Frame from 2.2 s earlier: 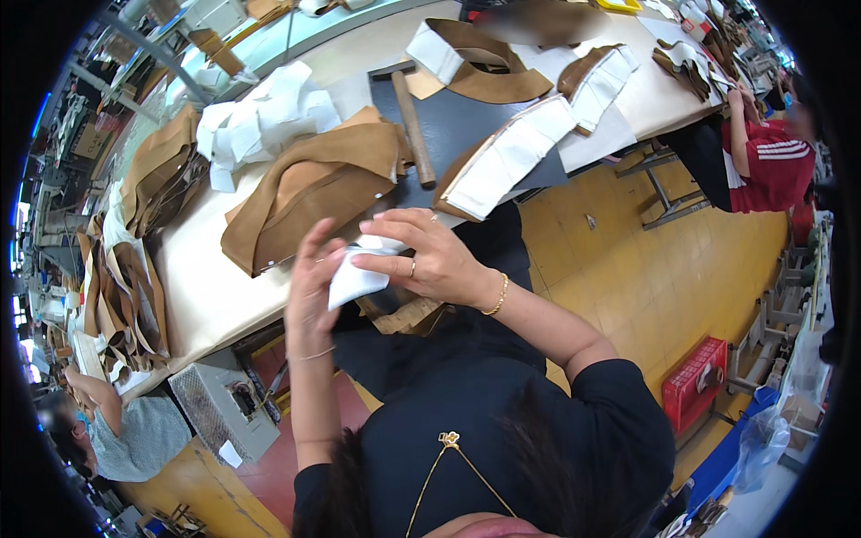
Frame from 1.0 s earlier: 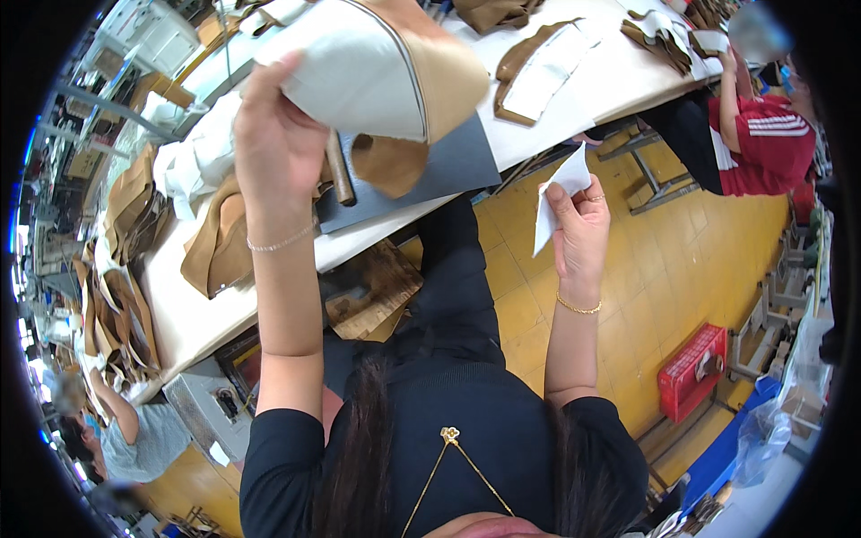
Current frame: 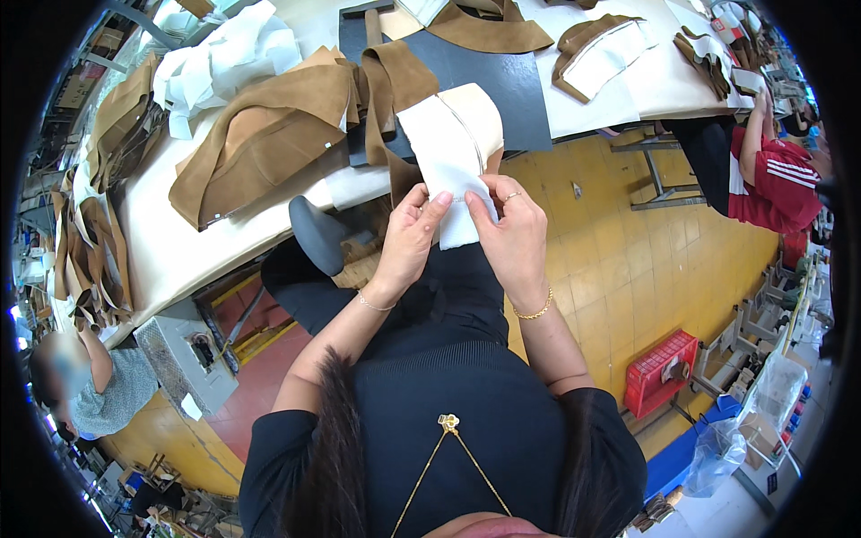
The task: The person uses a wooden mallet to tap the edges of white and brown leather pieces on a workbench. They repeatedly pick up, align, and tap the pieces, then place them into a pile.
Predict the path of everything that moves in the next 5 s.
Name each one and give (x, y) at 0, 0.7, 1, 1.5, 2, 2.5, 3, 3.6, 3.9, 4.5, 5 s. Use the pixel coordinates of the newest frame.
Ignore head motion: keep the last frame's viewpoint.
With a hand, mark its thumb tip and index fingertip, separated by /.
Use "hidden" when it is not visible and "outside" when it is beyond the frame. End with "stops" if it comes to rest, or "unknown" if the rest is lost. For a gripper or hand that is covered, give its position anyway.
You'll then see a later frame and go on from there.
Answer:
brown leather shoe upper with white lining: (437, 124) (443, 128) (443, 123) (442, 122) (436, 126) (436, 129) (435, 131) (435, 133) (431, 168) (424, 239) (430, 278)
small white reinforcement piece: (457, 206) (460, 212) (460, 207) (453, 202) (435, 194) (445, 200) (445, 206) (445, 206) (436, 228) (420, 278) (414, 278)
left hand: (439, 187)/(454, 192) (456, 198)/(455, 190) (457, 196)/(457, 187) (448, 197)/(448, 186) (430, 189)/(432, 174) (437, 196)/(440, 183) (454, 200)/(445, 185) (449, 203)/(434, 182) (432, 239)/(431, 209) (412, 268)/(391, 260) (383, 288)/(377, 275)
right hand: (471, 194)/(480, 183) (474, 203)/(483, 190) (474, 198)/(483, 185) (467, 199)/(478, 182) (470, 182)/(464, 188) (473, 190)/(469, 195) (473, 196)/(470, 201) (458, 208)/(474, 208) (434, 193)/(443, 159) (420, 254)/(442, 228) (442, 243)/(454, 217)

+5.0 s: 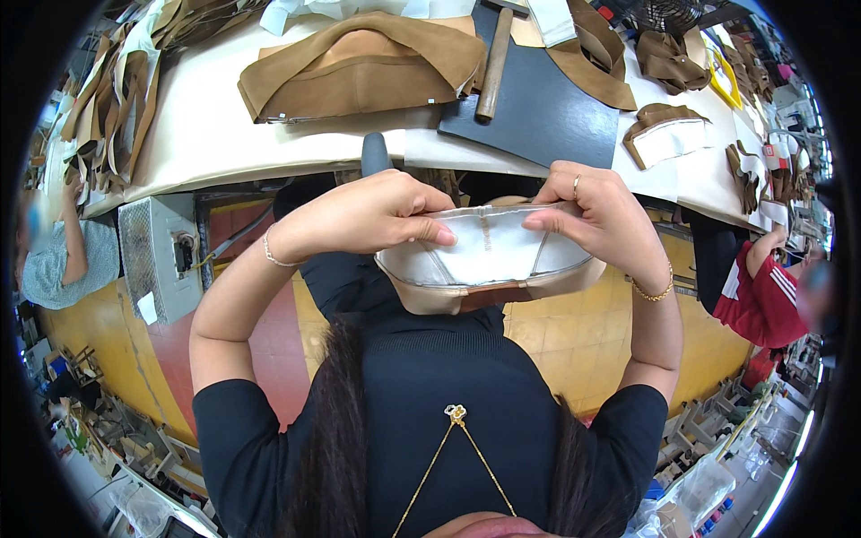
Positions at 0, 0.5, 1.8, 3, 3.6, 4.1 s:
brown leather shoe upper with white lining: (490, 256) (386, 55) (383, 160) stops
wooden-handled hammer: (496, 56) (496, 56) (496, 56) (436, 114) (413, 126) (431, 172)
left hand: (457, 245)/(443, 234) (296, 95)/(333, 60) (395, 226)/(357, 155) (416, 183)/(356, 139) (422, 182)/(358, 140) (422, 191)/(354, 156)
right hand: (527, 226)/(543, 209) (458, 121)/(452, 99) (419, 192)/(400, 148) (417, 116)/(401, 88) (400, 135)/(362, 101) (420, 172)/(384, 146)

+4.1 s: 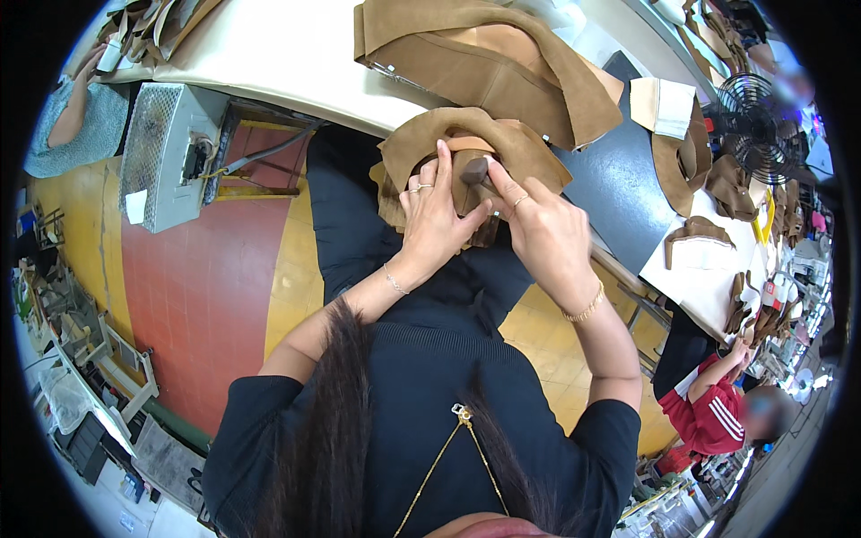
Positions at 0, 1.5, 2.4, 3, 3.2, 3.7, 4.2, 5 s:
wooden-handled hammer: (511, 202) (512, 245) (523, 188) (564, 153) (552, 156) (623, 184) (641, 236) (641, 236)
left hand: (488, 209)/(436, 143) (482, 216)/(435, 155) (475, 215)/(442, 164) (476, 213)/(444, 163) (479, 214)/(446, 162) (484, 233)/(438, 162) (471, 195)/(464, 138) (363, 177)/(385, 182)
right hand: (509, 203)/(490, 161) (505, 241)/(479, 209) (518, 190)/(524, 166) (507, 146)/(481, 114) (494, 152)/(470, 127) (602, 183)/(615, 148) (537, 194)/(546, 144) (512, 234)/(491, 225)

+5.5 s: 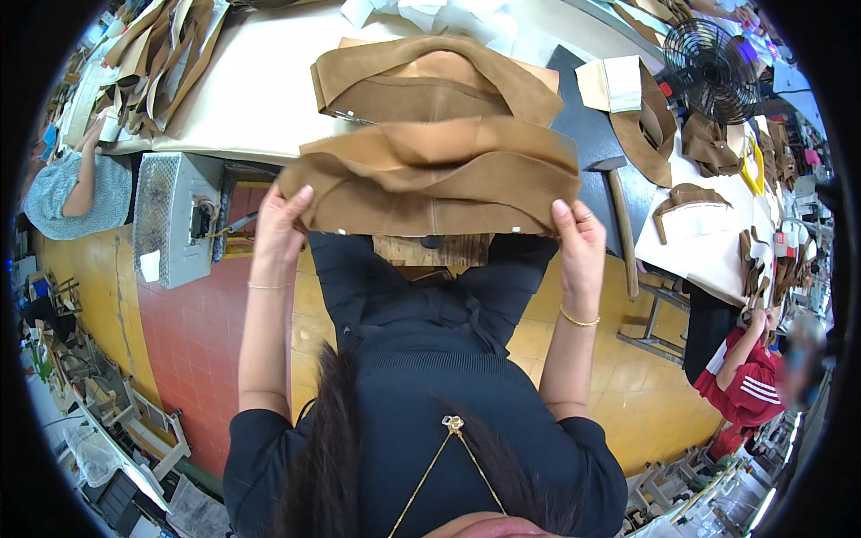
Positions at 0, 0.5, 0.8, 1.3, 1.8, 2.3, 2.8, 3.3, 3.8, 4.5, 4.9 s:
brown leather shoe upper with white lining: (433, 182) (439, 95) (446, 88) stops
small white reinforcement piece: (149, 266) (149, 266) (149, 266) (149, 266) (149, 266) (155, 263) (162, 160) (542, 204) (606, 223) (615, 238) (604, 253)
brown leather shoe upper with white lining: (635, 110) (635, 110) (635, 110) (635, 110) (635, 110) (635, 110) (635, 110) (635, 110) (638, 124) (688, 78) (551, 158)
left hand: (306, 187)/(304, 169) (330, 74)/(309, 66) (192, 123)/(179, 119) (128, 283)/(142, 289) (148, 253)/(147, 270) (148, 254)/(141, 270) (143, 185)/(159, 165) (545, 201)/(554, 186) (652, 100)/(646, 84) outside (547, 190)/(548, 177)
right hand: (558, 204)/(546, 197) (549, 115)/(544, 122) (578, 125)/(576, 135) (572, 169)/(562, 174) (569, 181)/(565, 185) (554, 183)/(551, 185) (515, 170)/(509, 162) (571, 204)/(556, 198) (644, 228)/(641, 226) (657, 245)/(656, 244) (645, 255)/(657, 249)

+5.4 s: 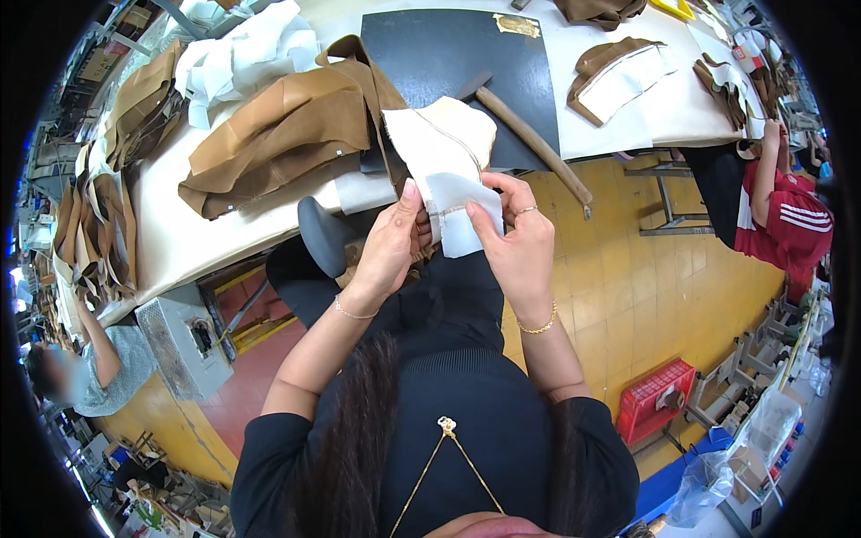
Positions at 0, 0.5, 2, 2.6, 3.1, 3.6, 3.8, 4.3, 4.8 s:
small white reinforcement piece: (464, 215) (462, 215) (410, 241) (398, 239) (422, 228) (426, 228) (425, 227) (394, 258) (415, 250)
brown leather shoe upper with white lining: (430, 141) (429, 141) (416, 159) (413, 161) (412, 163) (412, 164) (411, 160) (415, 232) (415, 239)
left hand: (405, 179)/(447, 191) (439, 200)/(454, 195) (400, 228)/(406, 206) (404, 228)/(399, 205) (422, 215)/(416, 197) (423, 214)/(417, 201) (419, 217)/(413, 203) (397, 254)/(389, 234) (389, 254)/(375, 240)
right hand: (471, 208)/(485, 177) (475, 208)/(484, 182) (453, 207)/(455, 204) (446, 217)/(453, 216) (455, 212)/(456, 214) (434, 216)/(461, 216) (441, 215)/(456, 221) (382, 180)/(401, 203) (424, 231)/(454, 207)

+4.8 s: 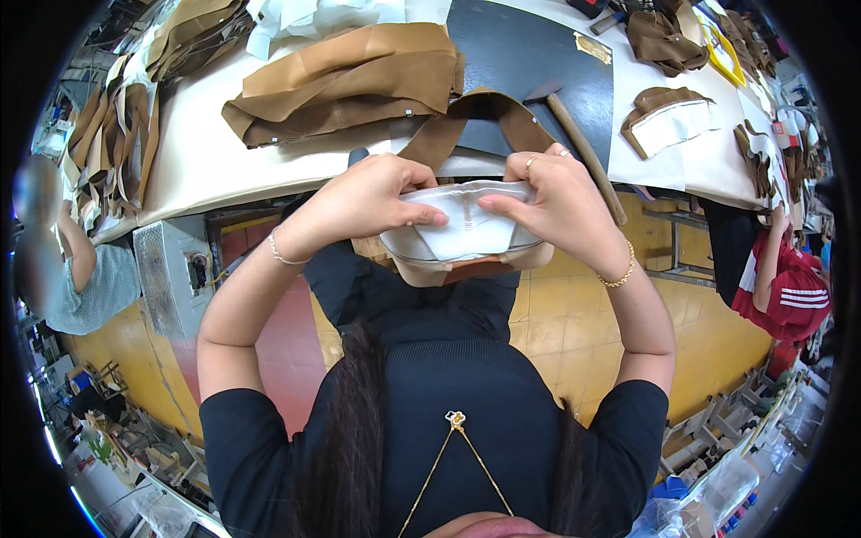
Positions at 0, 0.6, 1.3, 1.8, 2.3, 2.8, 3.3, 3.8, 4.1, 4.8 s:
wooden-handled hammer: (574, 137) (574, 137) (574, 137) (574, 137) (574, 137) (587, 137) (431, 180) (413, 190) (412, 199) (442, 251)
small white reinforcement piece: (465, 226) (461, 107) hidden hidden hidden hidden hidden hidden hidden hidden
brown leather shoe upper with white lining: (468, 215) (450, 124) (375, 174) (380, 176) (378, 174) (384, 171) stops
left hand: (444, 221)/(428, 206) (389, 90)/(397, 73) (344, 227)/(345, 178) (357, 224)/(348, 176) (396, 205)/(348, 181) (398, 204)/(354, 182) (401, 208)/(356, 185) (406, 210)/(355, 182) (407, 210)/(356, 184) (410, 214)/(359, 189)
right hand: (484, 208)/(517, 193) (543, 81)/(552, 68) (422, 200)/(378, 171) (425, 208)/(386, 172) (413, 215)/(387, 171) (564, 113)/(580, 102) (407, 165)/(395, 142) (414, 191)/(397, 160) (409, 204)/(384, 170) (415, 249)/(384, 220)

